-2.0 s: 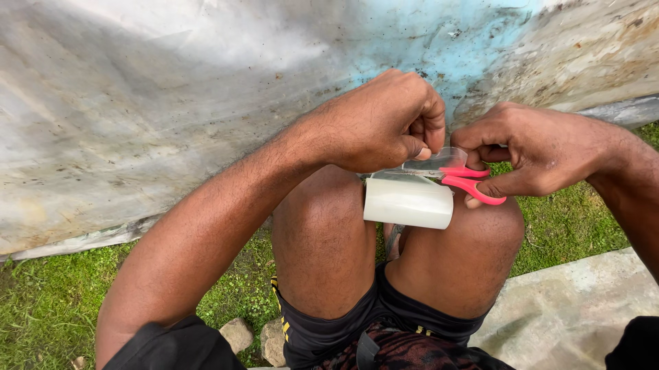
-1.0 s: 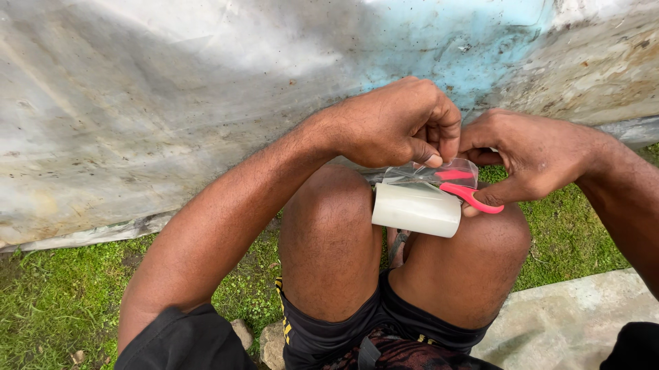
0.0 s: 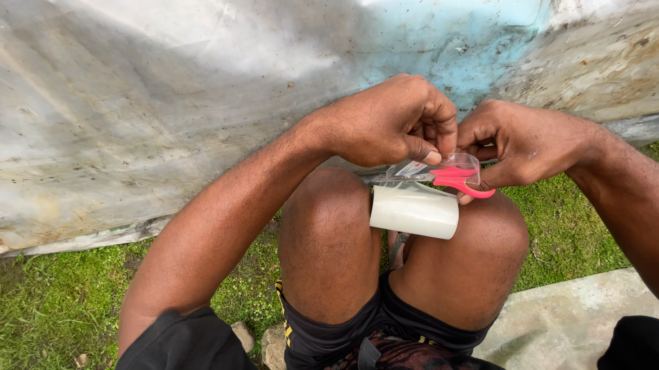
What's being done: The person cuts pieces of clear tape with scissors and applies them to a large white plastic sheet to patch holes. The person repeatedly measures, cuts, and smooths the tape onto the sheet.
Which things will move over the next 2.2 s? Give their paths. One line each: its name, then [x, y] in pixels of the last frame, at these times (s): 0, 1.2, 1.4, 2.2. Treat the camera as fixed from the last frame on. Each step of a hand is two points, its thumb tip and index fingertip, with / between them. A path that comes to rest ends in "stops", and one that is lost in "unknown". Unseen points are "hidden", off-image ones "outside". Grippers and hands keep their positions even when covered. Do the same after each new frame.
pink-handled scissors: [438, 178] [485, 142] [467, 135] [446, 103]
piece of clear tape: [441, 166] [430, 92] [448, 89] [442, 71]
left hand: [439, 162]/[443, 156] [418, 84]/[416, 83] [437, 77]/[433, 77] [434, 70]/[428, 65]
right hand: [466, 194]/[450, 185] [472, 157]/[477, 138] [463, 147]/[473, 126] [438, 106]/[467, 60]

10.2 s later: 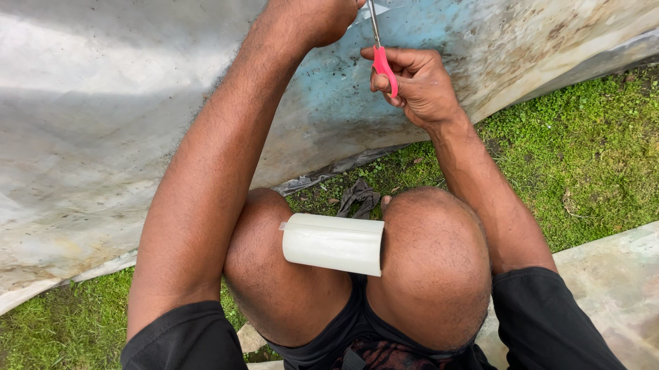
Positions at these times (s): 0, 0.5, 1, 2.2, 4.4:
pink-handled scissors: [380, 54] [380, 56] [379, 53] [407, 86] [354, 107]
piece of clear tape: hidden hidden hidden [331, 53] [271, 90]
right hand: [375, 78]/[366, 51] [375, 82]/[369, 59] [377, 79]/[366, 56] [401, 87]/[397, 57] [369, 97]/[333, 50]

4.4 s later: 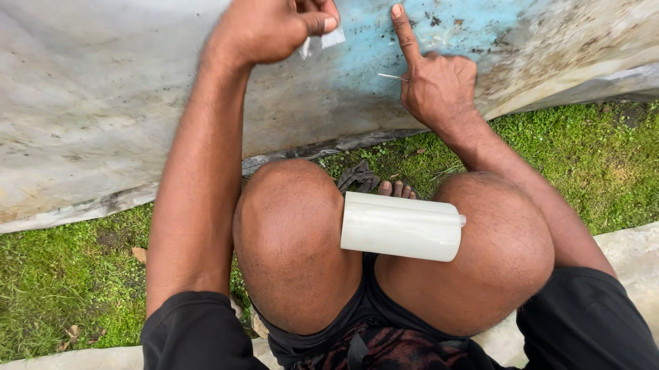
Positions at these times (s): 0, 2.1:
piece of clear tape: [325, 39] [368, 72]
left hand: [330, 23]/[325, 25] [366, 69]/[368, 59]
right hand: [416, 73]/[400, 10] [379, 70]/[383, 71]

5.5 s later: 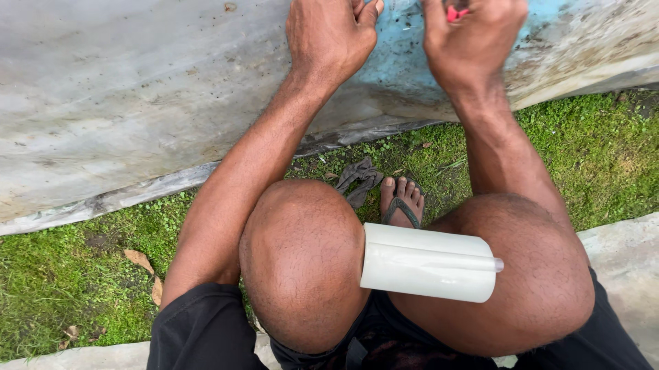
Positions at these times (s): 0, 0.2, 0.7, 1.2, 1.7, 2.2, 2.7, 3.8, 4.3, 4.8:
pink-handled scissors: [454, 12] [450, 18] [437, 23] [457, 11] [426, 3] [408, 38] [463, 96] [495, 136] [517, 176] hidden
large white plastic sheet: [221, 57] [221, 57] [221, 57] [221, 57] [221, 57] [221, 57] [221, 57] [221, 57] outside outside
left hand: [377, 5]/[354, 25] [376, 6]/[353, 31] [383, 8]/[358, 23] [381, 5]/[368, 14] outside/[348, 7] [344, 52]/[324, 41] [277, 118]/[266, 104] [354, 140]/[350, 120] [364, 167]/[373, 141] [365, 187]/[372, 183]
right hand: outside/[438, 3] outside/[441, 11] [409, 13]/[431, 15] outside/[456, 1] [412, 1]/[437, 5] [404, 48]/[422, 47] [440, 80]/[461, 99] [505, 104]/[506, 112] [535, 150]/[534, 137] [467, 116]/[459, 108]

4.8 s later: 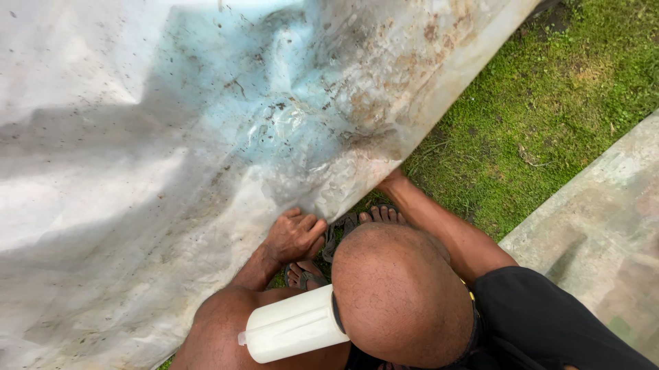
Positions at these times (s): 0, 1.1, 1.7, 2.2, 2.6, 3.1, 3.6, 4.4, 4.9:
pink-handled scissors: hidden hidden [468, 161] [497, 143] [533, 163] [533, 159] [461, 113] [435, 90] [416, 102]
large white plastic sheet: [185, 144] [199, 105] [222, 93] [206, 106] [209, 105] [207, 99] [207, 99] [193, 116] [192, 128]
blue plastic tray: hidden hidden [429, 152] [493, 84] [564, 65] [593, 73] [581, 76] stops
left hand: [319, 233]/[319, 228] [297, 251]/[309, 234] [305, 241]/[311, 234] [309, 220]/[312, 210] [303, 222]/[304, 214] [193, 288]/[236, 232] [179, 253]/[204, 268] [147, 303]/[185, 308] [139, 299]/[170, 303]
right hand: [363, 142]/[354, 141] [361, 164]/[351, 154] [456, 139]/[451, 129] [506, 103]/[492, 103] [566, 123]/[543, 119] [568, 124]/[558, 136] [467, 71]/[461, 65] [454, 34]/[439, 45] [434, 48]/[424, 53]

